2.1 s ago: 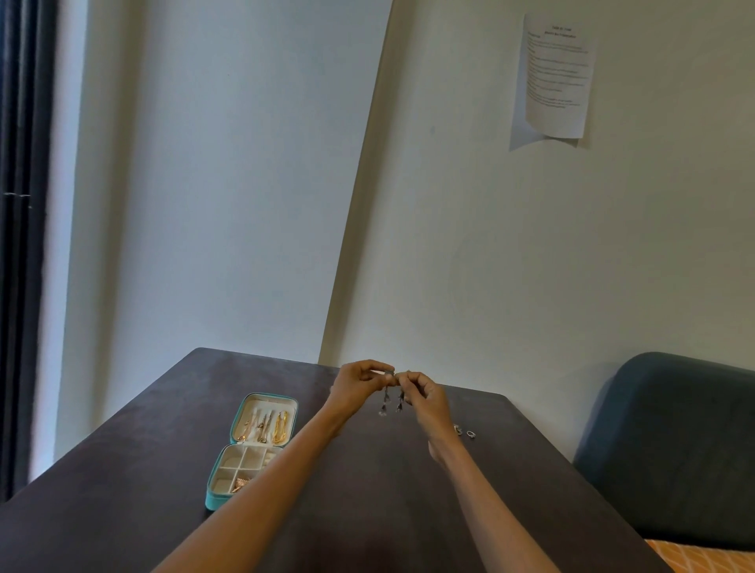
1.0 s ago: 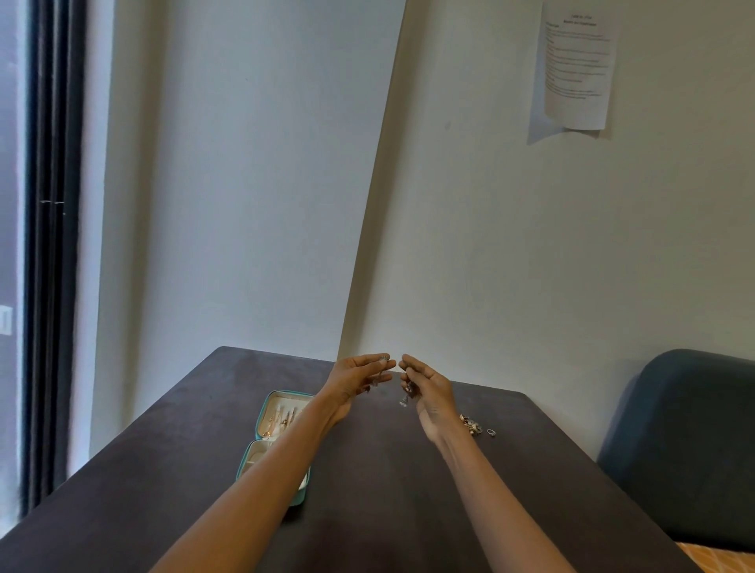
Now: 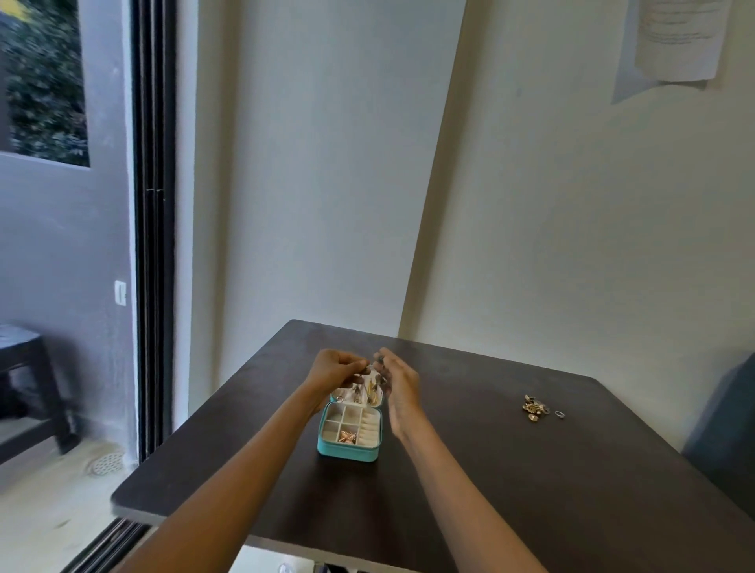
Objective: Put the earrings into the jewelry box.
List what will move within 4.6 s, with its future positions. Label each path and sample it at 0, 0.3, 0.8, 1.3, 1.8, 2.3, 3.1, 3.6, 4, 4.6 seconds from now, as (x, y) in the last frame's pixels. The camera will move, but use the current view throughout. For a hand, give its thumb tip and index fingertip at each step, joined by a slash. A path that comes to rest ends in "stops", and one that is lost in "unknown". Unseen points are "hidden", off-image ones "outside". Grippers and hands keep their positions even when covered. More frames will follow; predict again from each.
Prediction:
silver dangling earring: (357, 382) (341, 392) (335, 402) (332, 402) (333, 408) (331, 416) stops
silver dangling earring: (379, 369) (364, 383) (354, 393) (355, 394) (353, 393) (346, 385) (339, 402) (331, 417) stops
left hand: (363, 365)/(366, 368) (347, 379)/(349, 382) (337, 387)/(337, 392) (340, 374)/(339, 380) (338, 396)/(334, 401) (321, 375)/(332, 389) (322, 373)/(329, 405) (414, 376)/(414, 377) (516, 422)/(512, 407) (521, 405)/(521, 398)
right hand: (382, 358)/(375, 353) (366, 370)/(354, 371) (356, 382)/(345, 378) (358, 381)/(349, 380) (360, 380)/(351, 374) (349, 375)/(338, 375) (353, 409)/(333, 394) (420, 387)/(412, 385) (540, 425)/(534, 417) (541, 411)/(539, 415)

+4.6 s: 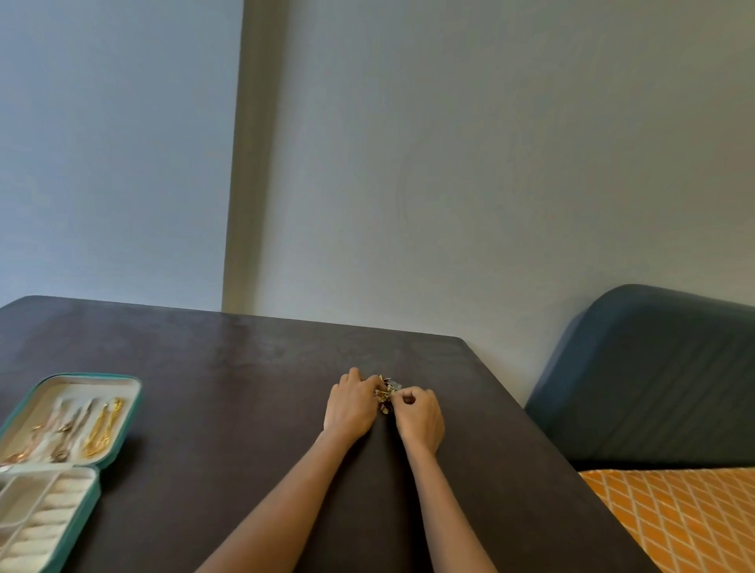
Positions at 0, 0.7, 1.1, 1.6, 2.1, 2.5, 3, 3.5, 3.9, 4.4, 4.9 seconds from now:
large gold and black earring: (382, 389) (376, 389) (374, 387) (342, 371) (345, 374) (350, 381) (303, 361) (199, 361) (22, 451) (21, 487) (16, 488)
large gold and black earring: (381, 396) (381, 396) (381, 396) (381, 396) (366, 393) (381, 370) (338, 368) (237, 375) (51, 442) (11, 487) (4, 490)
left hand: (375, 387)/(379, 376) (372, 390)/(378, 386) (371, 384)/(385, 377) (346, 369)/(349, 363) (349, 373)/(352, 364) (348, 377)/(352, 367) (300, 347)/(313, 352) (195, 347)/(209, 350) (51, 438)/(37, 438) (40, 470)/(36, 470) (20, 455)/(31, 450)
right hand: (399, 391)/(397, 396) (390, 398)/(390, 390) (384, 392)/(382, 391) (377, 392)/(375, 380) (365, 384)/(363, 384) (383, 362)/(377, 360) (347, 350)/(335, 347) (247, 357)/(247, 345) (84, 417)/(71, 412) (49, 449)/(27, 447) (48, 454)/(23, 449)

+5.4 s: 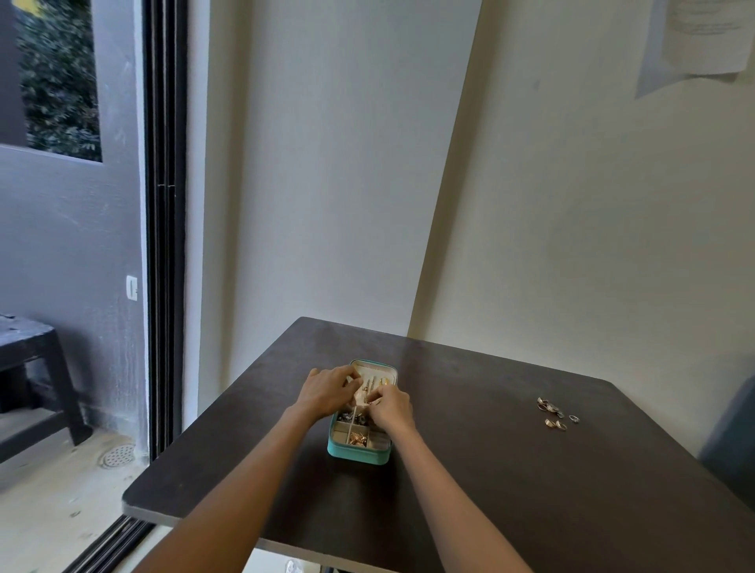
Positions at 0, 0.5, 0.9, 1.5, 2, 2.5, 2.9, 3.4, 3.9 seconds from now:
ornate silver earring: (550, 406) (550, 406) (550, 406) (550, 406) (550, 406) (546, 401) (542, 399) (535, 395) (533, 393)
ornate silver earring: (559, 412) (559, 412) (559, 412) (559, 408) (558, 404) (559, 399) (553, 397) (548, 407) (541, 400)
left hand: (359, 373)/(359, 379) (399, 378)/(399, 385) (520, 416)/(518, 406) (536, 405)/(535, 389) (546, 404)/(549, 389) (561, 406)/(559, 394) (554, 400)/(553, 389) (535, 390)/(535, 382) (534, 390)/(536, 386)
right hand: (371, 405)/(369, 396) (403, 390)/(400, 391) (536, 415)/(530, 412) (560, 403)/(562, 401) (566, 402)/(563, 400) (561, 397)/(554, 397) (554, 392)/(552, 395) (553, 400)/(551, 404) (545, 397)/(543, 403)

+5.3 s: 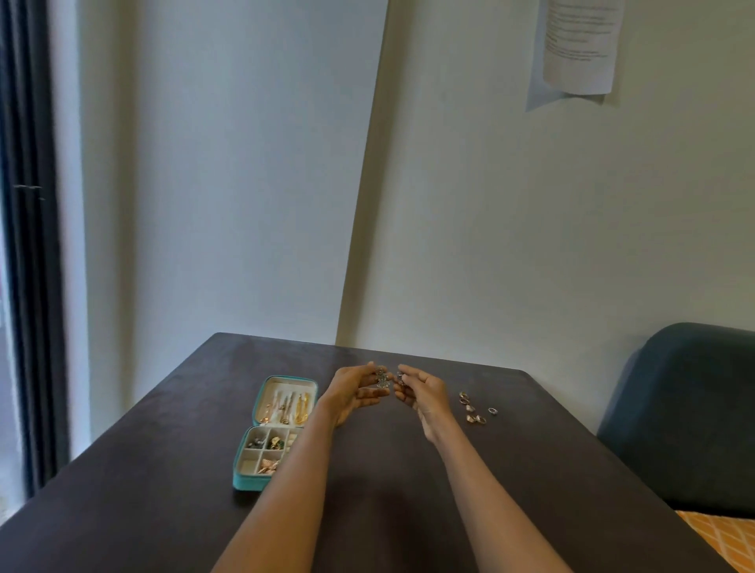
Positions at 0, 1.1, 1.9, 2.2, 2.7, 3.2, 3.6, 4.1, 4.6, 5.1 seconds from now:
ornate silver earring: (383, 379) (252, 449) (246, 445) (245, 453) (246, 460) (247, 466) stops
ornate silver earring: (398, 380) (265, 436) (256, 438) (253, 453) (258, 441) (251, 463) stops
small gold ring: (480, 419) (480, 419) (480, 419) (480, 419) (480, 419) (480, 419) (480, 419) (480, 419) (479, 409) (451, 395)
left hand: (373, 363)/(386, 372) (255, 450)/(245, 442) (238, 418)/(237, 428) (237, 444)/(240, 448) (256, 454)/(246, 451) (257, 432)/(267, 428) (362, 396)/(363, 389) (465, 424)/(469, 414) (469, 410)/(471, 400) (452, 395)/(451, 400)
right hand: (401, 375)/(395, 370) (268, 425)/(268, 422) (258, 434)/(262, 443) (255, 447)/(253, 447) (273, 436)/(266, 432) (308, 432)/(304, 424) (360, 409)/(353, 411) (490, 420)/(487, 414) (484, 408)/(479, 413) (457, 397)/(453, 390)

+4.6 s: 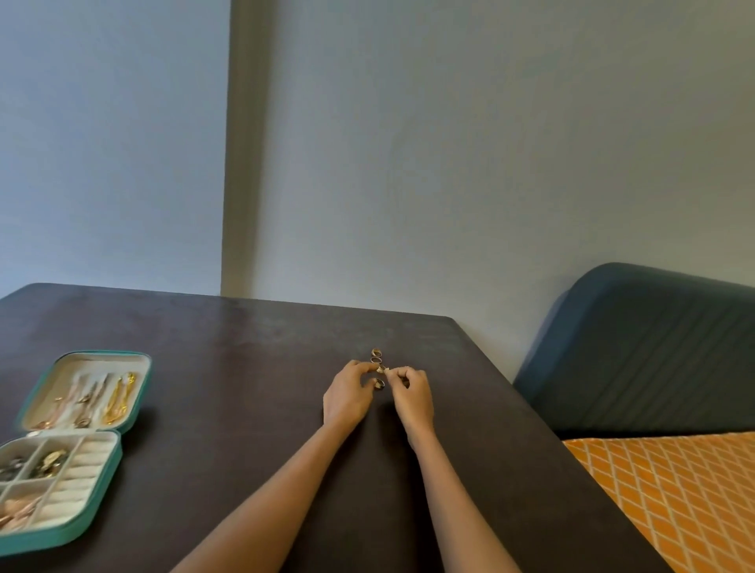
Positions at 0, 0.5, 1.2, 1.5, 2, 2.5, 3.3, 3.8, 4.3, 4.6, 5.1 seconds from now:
small gold ring: (386, 372) (345, 363) (116, 417) (106, 428) (98, 442) (100, 444) (96, 447) stops
small gold ring: (379, 384) (379, 384) (379, 384) (379, 384) (379, 384) (379, 384) (379, 384) (379, 384) (373, 374) (350, 376) (241, 386)
left hand: (373, 375)/(378, 362) (345, 364)/(345, 370) (109, 421)/(122, 414) (106, 432)/(117, 419) (113, 422)/(116, 410) (97, 425)/(107, 418) (172, 389)/(180, 383) (344, 390)/(349, 374) (349, 378)/(356, 363) (344, 377)/(347, 377) (236, 389)/(236, 394)
right hand: (391, 372)/(385, 378) (352, 366)/(347, 357) (118, 422)/(117, 407) (106, 440)/(104, 424) (95, 454)/(87, 440) (145, 439)/(111, 447) (207, 410)/(186, 402) (384, 379)/(377, 373) (374, 372)/(365, 377) (353, 373)/(344, 373) (243, 395)/(243, 381)

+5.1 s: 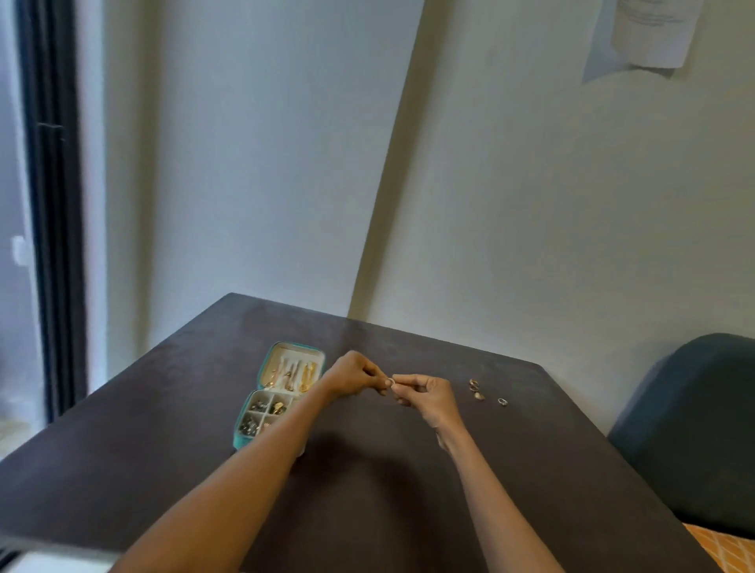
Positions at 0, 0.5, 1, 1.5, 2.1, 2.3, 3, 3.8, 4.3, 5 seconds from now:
small gold ring: (389, 383) (305, 385) (296, 403) (296, 407) stops
small gold ring: (479, 396) (479, 396) (479, 396) (479, 396) (479, 396) (479, 396) (479, 396) (479, 396) (474, 391) (431, 375)
left hand: (390, 384)/(387, 388) (297, 397)/(304, 388) (297, 406)/(302, 391) (295, 395)/(293, 389) (293, 402)/(292, 388) (295, 400)/(293, 385) (298, 399)/(293, 389) (473, 395)/(470, 384) (457, 393)/(457, 381) (431, 375)/(426, 380)
right hand: (394, 389)/(392, 379) (309, 392)/(309, 383) (297, 411)/(295, 402) (302, 408)/(300, 399) (303, 407)/(303, 404) (311, 403)/(301, 399) (345, 395)/(322, 390) (482, 403)/(483, 398) (473, 391)/(470, 398) (437, 376)/(431, 370)

